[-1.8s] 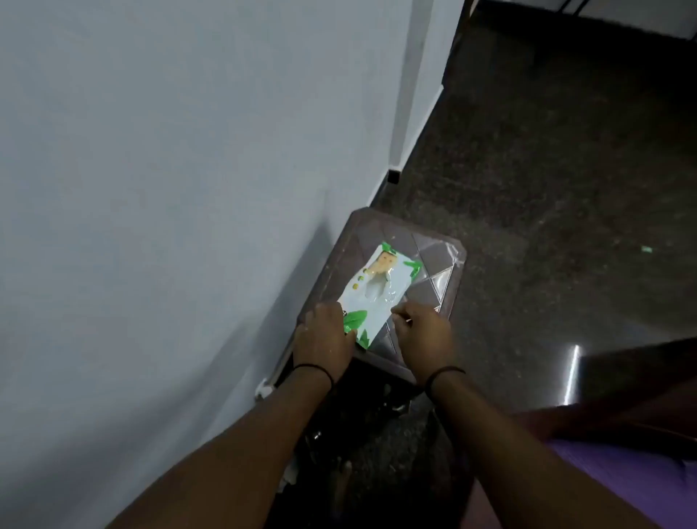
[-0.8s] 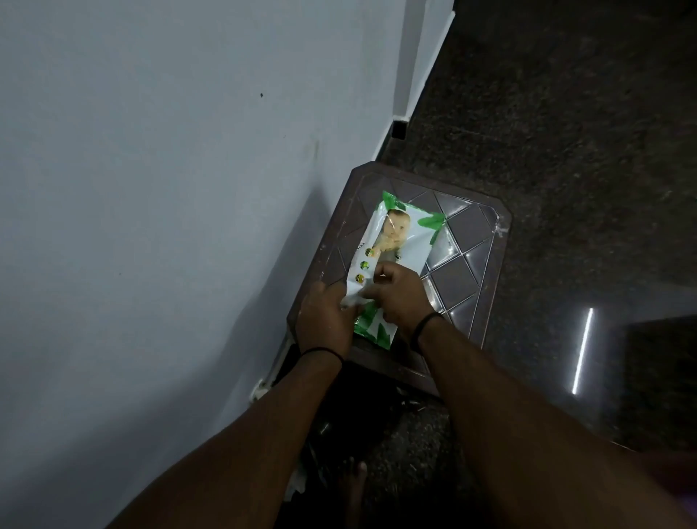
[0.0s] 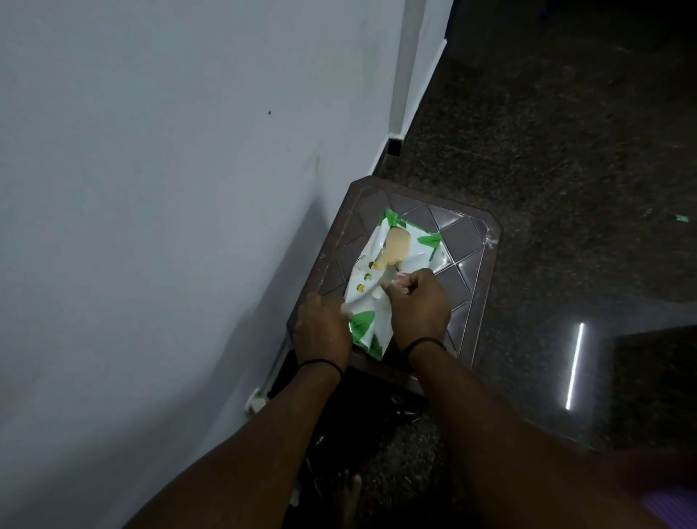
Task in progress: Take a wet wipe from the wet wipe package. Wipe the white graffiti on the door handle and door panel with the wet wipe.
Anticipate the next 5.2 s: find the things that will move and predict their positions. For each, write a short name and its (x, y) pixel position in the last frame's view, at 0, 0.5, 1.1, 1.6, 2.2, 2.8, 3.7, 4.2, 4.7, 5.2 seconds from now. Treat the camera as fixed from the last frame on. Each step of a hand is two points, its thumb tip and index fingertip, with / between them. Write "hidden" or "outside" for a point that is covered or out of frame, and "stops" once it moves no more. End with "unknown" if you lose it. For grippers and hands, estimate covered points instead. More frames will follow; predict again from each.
crumpled pink wet wipe: (401, 280) (405, 275) (459, 228) hidden hidden hidden hidden hidden hidden hidden
left hand: (347, 310)/(338, 302) (386, 271)/(380, 258) (409, 233)/(450, 226) unknown
right hand: (386, 280)/(400, 288) (403, 270)/(412, 268) (492, 237)/(480, 221) unknown

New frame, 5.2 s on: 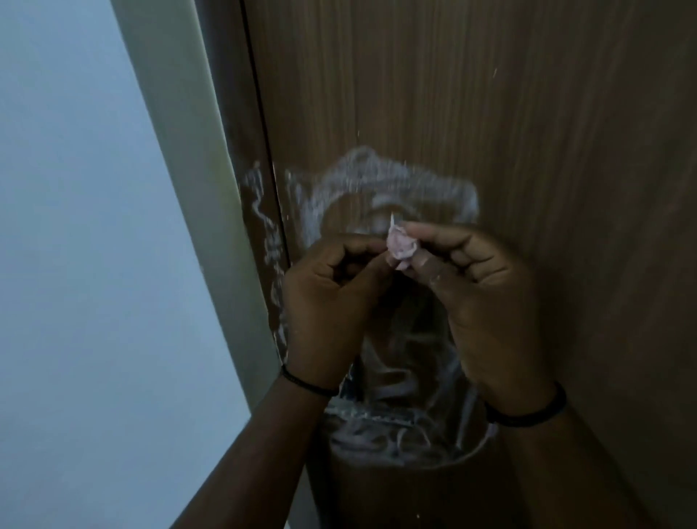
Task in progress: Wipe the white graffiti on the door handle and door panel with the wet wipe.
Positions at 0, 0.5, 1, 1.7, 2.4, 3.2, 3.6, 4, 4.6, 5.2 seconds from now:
crumpled pink wet wipe: (402, 243) (316, 442) (295, 475) (328, 350) (333, 347) (344, 352) (344, 366) (350, 373) (315, 345) (316, 344)
left hand: (391, 256)/(387, 243) (290, 435)/(298, 432) (290, 476)/(286, 463) (298, 387)/(306, 374) (297, 374)/(309, 355) (304, 366)/(313, 338) (301, 366)/(312, 339) (302, 368)/(314, 342) (295, 363)/(302, 336) (317, 343)/(323, 351)
right hand: (412, 248)/(409, 225) (334, 434)/(329, 426) (298, 481)/(296, 467) (333, 344)/(328, 332) (334, 344)/(326, 347) (346, 346)/(345, 354) (353, 355)/(346, 368) (357, 363)/(353, 378) (327, 344)/(322, 344) (356, 360)/(344, 356)

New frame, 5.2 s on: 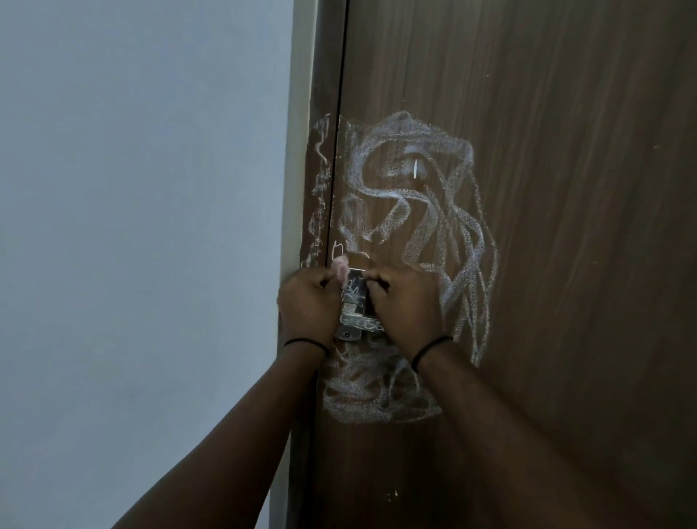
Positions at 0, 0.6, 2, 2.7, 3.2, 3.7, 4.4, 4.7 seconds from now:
crumpled pink wet wipe: (340, 268) (334, 283) (331, 301) (331, 325) (342, 342) (340, 342) (360, 349) (364, 351)
left hand: (342, 265)/(344, 278) (337, 282)/(341, 285) (335, 305)/(337, 304) (331, 327)/(337, 332) (344, 345)/(348, 344) (339, 347)/(347, 341) (356, 353)/(363, 352) (358, 358)/(366, 356)
right hand: (373, 279)/(363, 277) (364, 271)/(361, 282) (363, 271)/(362, 280) (366, 268)/(363, 279) (365, 270)/(360, 281) (369, 270)/(363, 275) (383, 285)/(376, 293) (377, 357)/(374, 342)

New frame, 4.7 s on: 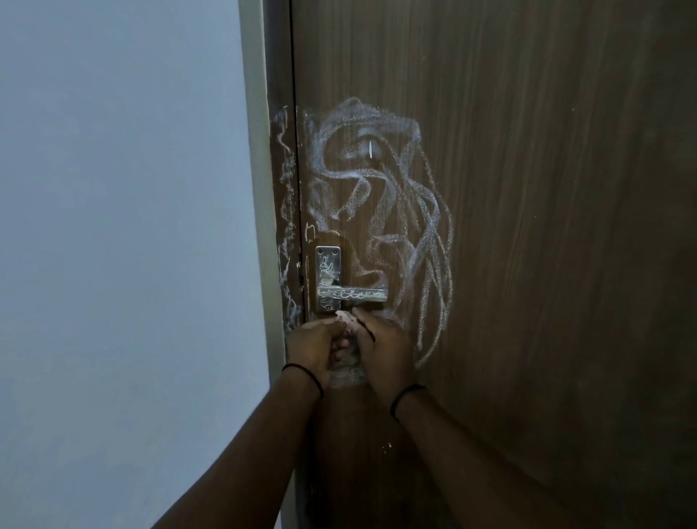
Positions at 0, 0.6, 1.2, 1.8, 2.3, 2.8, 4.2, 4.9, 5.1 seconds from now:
crumpled pink wet wipe: (345, 319) (345, 281) (344, 282) (343, 283) (387, 261) (341, 276) (322, 258) (315, 268) (324, 244)
left hand: (341, 326)/(348, 323) (308, 318)/(317, 299) (304, 314)/(313, 297) (305, 316)/(313, 299) (307, 288)/(315, 274) (302, 285)/(313, 270) stops
right hand: (356, 321)/(353, 309) (350, 300)/(352, 296) (338, 305)/(340, 311) (342, 302)/(343, 311) (387, 261)/(389, 262) (340, 279)/(348, 280) (328, 258)/(329, 272) (312, 265)/(320, 274) (327, 244)/(334, 254)

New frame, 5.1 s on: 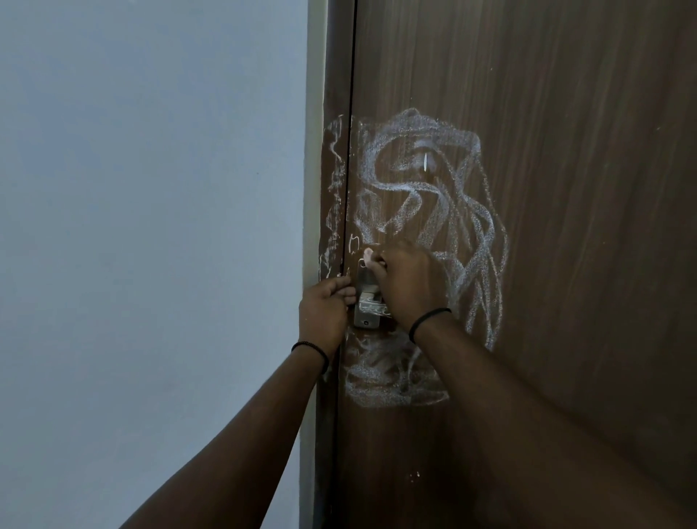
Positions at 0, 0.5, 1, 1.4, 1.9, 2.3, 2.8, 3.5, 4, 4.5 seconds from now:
crumpled pink wet wipe: (368, 257) (364, 280) (377, 263) (381, 267) (373, 260) (360, 259) (358, 265) (359, 298) (367, 299) (363, 305)
left hand: (338, 298)/(348, 280) (355, 282)/(361, 266) (375, 270)/(380, 259) (381, 269)/(386, 269) (371, 265)/(375, 260) (359, 266)/(358, 255) (357, 266)/(357, 262) (339, 295)/(353, 283) (343, 299)/(352, 286) (345, 301)/(351, 288)
right hand: (371, 258)/(378, 268) (366, 279)/(367, 283) (392, 261)/(385, 255) (387, 256)/(393, 257) (383, 255)/(386, 260) (363, 267)/(360, 261) (366, 275)/(359, 263) (367, 294)/(360, 298) (375, 293)/(368, 296) (370, 300)/(363, 302)

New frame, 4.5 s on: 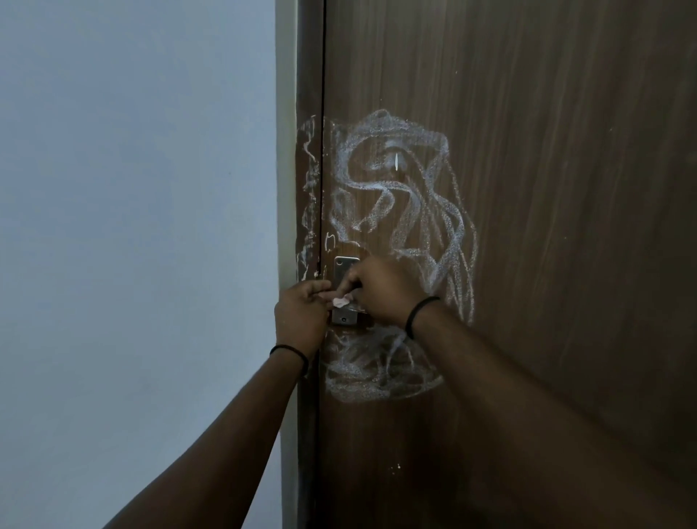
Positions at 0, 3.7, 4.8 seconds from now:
right hand: (348, 296)/(341, 298) (362, 332)/(371, 321) (366, 347)/(368, 337)

